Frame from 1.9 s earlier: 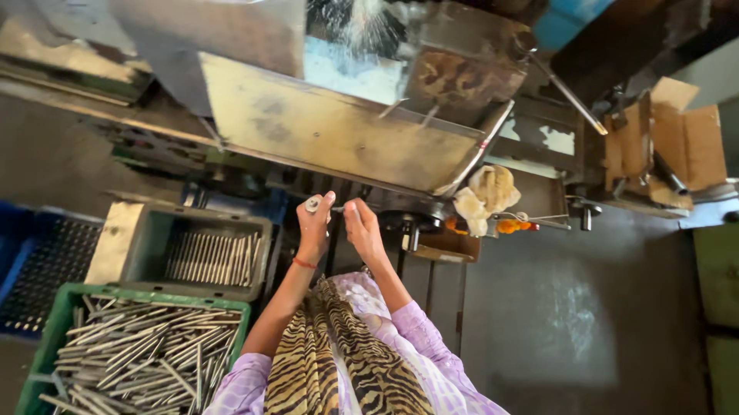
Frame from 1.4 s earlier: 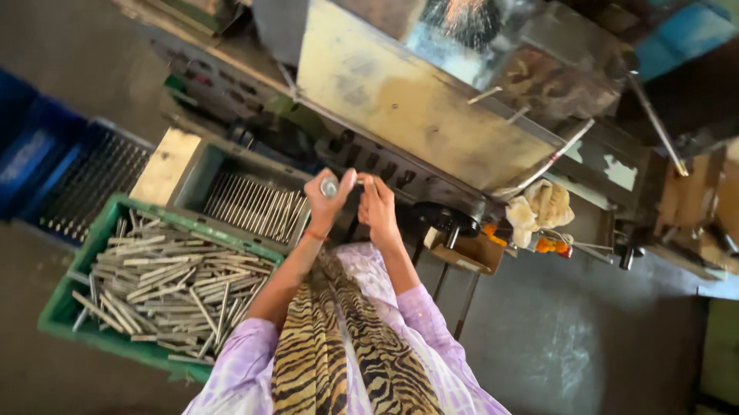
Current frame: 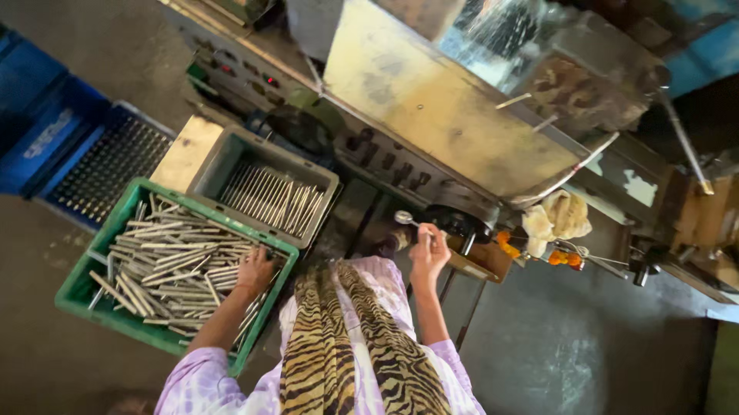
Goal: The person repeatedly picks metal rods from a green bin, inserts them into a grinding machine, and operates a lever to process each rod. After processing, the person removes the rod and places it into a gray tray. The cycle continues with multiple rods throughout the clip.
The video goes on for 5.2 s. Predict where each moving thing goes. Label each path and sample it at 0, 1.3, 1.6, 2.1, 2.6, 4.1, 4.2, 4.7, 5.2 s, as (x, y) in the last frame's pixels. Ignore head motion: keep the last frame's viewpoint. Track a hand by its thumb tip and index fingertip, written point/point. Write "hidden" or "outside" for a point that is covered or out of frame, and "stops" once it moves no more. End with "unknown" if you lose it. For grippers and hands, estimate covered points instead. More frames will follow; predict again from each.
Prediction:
steel ring clamp with T-screw: (406, 219) (409, 187) (406, 202) (407, 187) (425, 199) (467, 11) (458, 6) outside outside
metal rod: hidden (393, 204) (394, 208) (378, 213) (415, 207) (481, 37) (472, 30) (472, 14) outside
metal rod: hidden hidden hidden hidden hidden outside outside (455, 17) (460, 5)
long steel tailstock lever: (687, 144) (687, 144) (687, 144) (687, 144) (687, 144) (693, 165) (683, 164) (688, 156) (693, 151)
left hand: (273, 267)/(283, 259) (402, 197)/(409, 177) (411, 207)/(409, 188) (421, 197)/(414, 193) (445, 213)/(437, 199) outside outside outside outside
right hand: (424, 229)/(422, 226) (432, 206)/(431, 198) (433, 213)/(423, 215) (427, 213)/(432, 216) (449, 225)/(451, 224) (701, 188)/(695, 213) (694, 199)/(681, 220) (703, 205)/(684, 223) (697, 208)/(680, 224)

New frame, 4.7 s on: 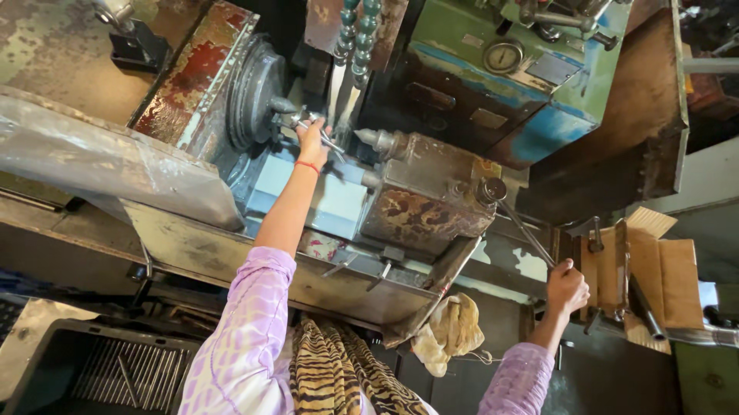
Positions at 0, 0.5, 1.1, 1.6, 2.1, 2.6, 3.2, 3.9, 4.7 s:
steel ring clamp with T-screw: (293, 120) (290, 119) (288, 90) (236, 222) (163, 315) (155, 310) (184, 325) (161, 365) (163, 354)
metal rod: (324, 142) (326, 122) (329, 119) (329, 119) (329, 119) hidden hidden hidden hidden
metal rod: (319, 136) (319, 128) (312, 108) (250, 243) (163, 322) (157, 320) (211, 334) (200, 356) (206, 349)
long steel tailstock lever: (529, 234) (528, 234) (540, 248) stops
small metal snap gauge: (382, 272) (382, 272) (382, 272) (382, 272) (382, 272) (392, 254) (183, 401) outside (204, 407)
left hand: (324, 110)/(310, 106) (324, 104)/(303, 102) (307, 77)/(301, 88) (259, 225)/(259, 239) (183, 306)/(182, 317) (148, 305)/(162, 316) (187, 321)/(186, 310) (149, 336)/(154, 325) (158, 324)/(159, 314)
right hand: (570, 255)/(564, 270) (567, 259)/(561, 271) (515, 346)/(512, 355) (470, 350)/(468, 355) (489, 299)/(486, 294) (397, 219)/(416, 228) (218, 345)/(229, 345) (230, 362)/(237, 361) (245, 358)/(250, 356)

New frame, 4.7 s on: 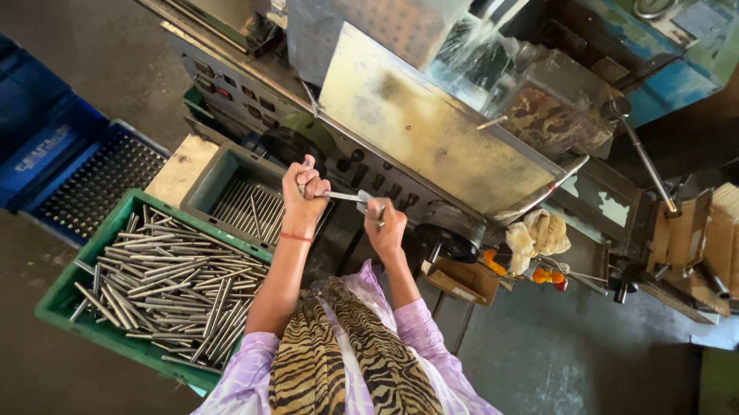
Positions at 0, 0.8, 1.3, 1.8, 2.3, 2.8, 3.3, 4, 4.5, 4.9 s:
steel ring clamp with T-screw: (304, 188) (320, 189) (292, 207) (284, 185) (368, 161) (379, 197) (341, 203) (329, 200) (341, 211) (354, 229)
metal rod: (335, 195) (321, 207) (289, 211) (282, 191) (295, 228) hidden hidden hidden hidden hidden
metal rod: hidden hidden hidden hidden hidden (220, 302) (281, 227) (324, 219) (336, 216) (340, 232)
small metal snap gauge: (368, 204) (520, 139) stops
left hand: (306, 162)/(307, 155) (337, 183)/(326, 202) (307, 192)/(297, 205) (295, 173)/(297, 187) (314, 228)/(303, 215) (228, 298)/(225, 294) (287, 240)/(283, 228) (338, 212)/(316, 183) (359, 208)/(353, 207) (364, 232)/(353, 223)
right hand: (380, 197)/(376, 203) (375, 203)/(366, 193) (329, 191)/(320, 202) (311, 187)/(312, 182) (391, 174)/(390, 172) (400, 209)/(399, 206) (363, 212)/(363, 207) (355, 209)/(352, 203) (370, 221)/(368, 215) (383, 219)/(375, 236)

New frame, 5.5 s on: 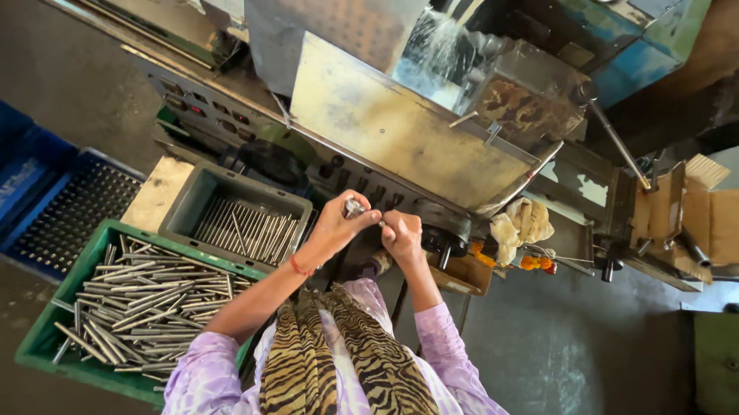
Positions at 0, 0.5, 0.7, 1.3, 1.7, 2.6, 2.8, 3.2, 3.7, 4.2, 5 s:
steel ring clamp with T-screw: hidden hidden hidden (432, 7) (432, 7) (424, 12) (419, 12) (417, 13) (419, 12) outside (317, 154)
steel ring clamp with T-screw: (354, 209) (402, 187) (429, 159) (493, 119) (444, 41) (420, 25) (417, 22) (416, 20) (417, 19) hidden hidden
metal rod: hidden hidden hidden outside (437, 30) (423, 42) (419, 38) (418, 37) (420, 37) (447, 33) (312, 161)
metal rod: (348, 217) (391, 196) (402, 182) (467, 147) (451, 67) (435, 44) (435, 40) (437, 36) (437, 34) (449, 27) (449, 27)
left hand: (377, 214)/(367, 211) (423, 195)/(413, 187) (448, 165)/(441, 164) (518, 118)/(507, 121) (464, 33)/(452, 30) (439, 23)/(421, 18) (438, 19)/(418, 16) (437, 16)/(416, 15) (438, 16)/(417, 15) outside/(450, 12) (332, 152)/(318, 168)
right hand: (380, 225)/(384, 221) (427, 209)/(425, 205) (445, 195)/(443, 206) (518, 151)/(517, 163) (633, 157)/(642, 172) (639, 177)/(629, 192) (640, 178)/(629, 191) (630, 183)/(622, 197) (619, 183)/(633, 187) (515, 269)/(506, 271) (374, 189)/(368, 197)

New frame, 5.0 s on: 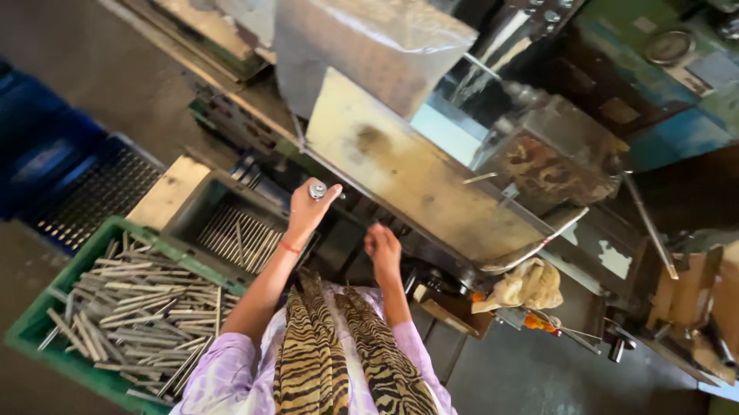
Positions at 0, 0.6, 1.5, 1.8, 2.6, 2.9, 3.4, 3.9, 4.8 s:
steel ring clamp with T-screw: (319, 191) (268, 236) (320, 233) (358, 275) (354, 280) (354, 282) (357, 284) (366, 279) (362, 271)
metal rod: (316, 193) (271, 236) (254, 238) hidden hidden hidden hidden hidden hidden
left hand: (338, 186)/(321, 200) (298, 223)/(274, 237) (265, 236)/(262, 227) (250, 234)/(239, 224) (290, 247)/(295, 241) (298, 245)/(302, 244) (296, 261)/(302, 253) (293, 254)/(266, 224) (245, 232)/(250, 234)
right hand: (378, 226)/(370, 232) (310, 213)/(307, 227) (358, 251)/(358, 249) (387, 293)/(387, 291) (378, 301)/(379, 299) (378, 304)/(381, 301) (380, 304)/(384, 301) (389, 300)/(391, 298) (386, 294)/(388, 290)

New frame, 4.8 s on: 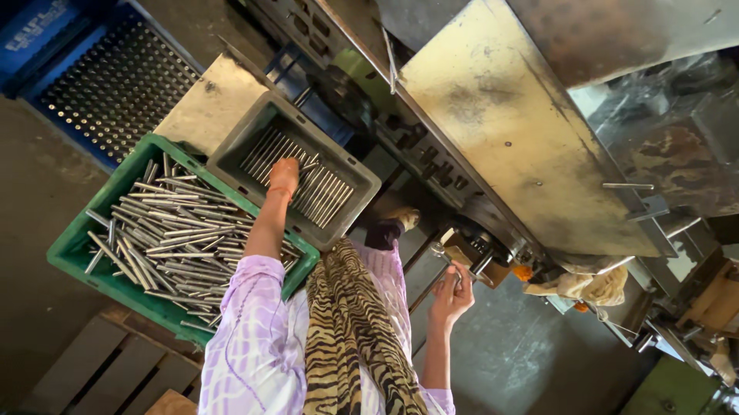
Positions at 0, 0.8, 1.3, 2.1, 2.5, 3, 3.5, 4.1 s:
steel ring clamp with T-screw: (439, 250) (435, 249) (429, 248) (425, 248) (426, 250) (432, 245) (419, 228) (427, 204)
metal rod: hidden hidden hidden hidden hidden hidden (274, 243) (402, 213)
left hand: (294, 163)/(298, 165) (280, 157)/(285, 159) (274, 151)/(278, 157) (311, 160)/(315, 154) (302, 163)/(304, 167) (298, 185)/(288, 192) (279, 247)/(275, 254) (409, 206)/(409, 207)
right hand: (451, 269)/(452, 263) (449, 266)/(449, 260) (442, 264)/(443, 258) (436, 266)/(437, 259) (438, 267)/(439, 260) (444, 264)/(445, 258) (434, 245)/(435, 237) (447, 231)/(446, 219)

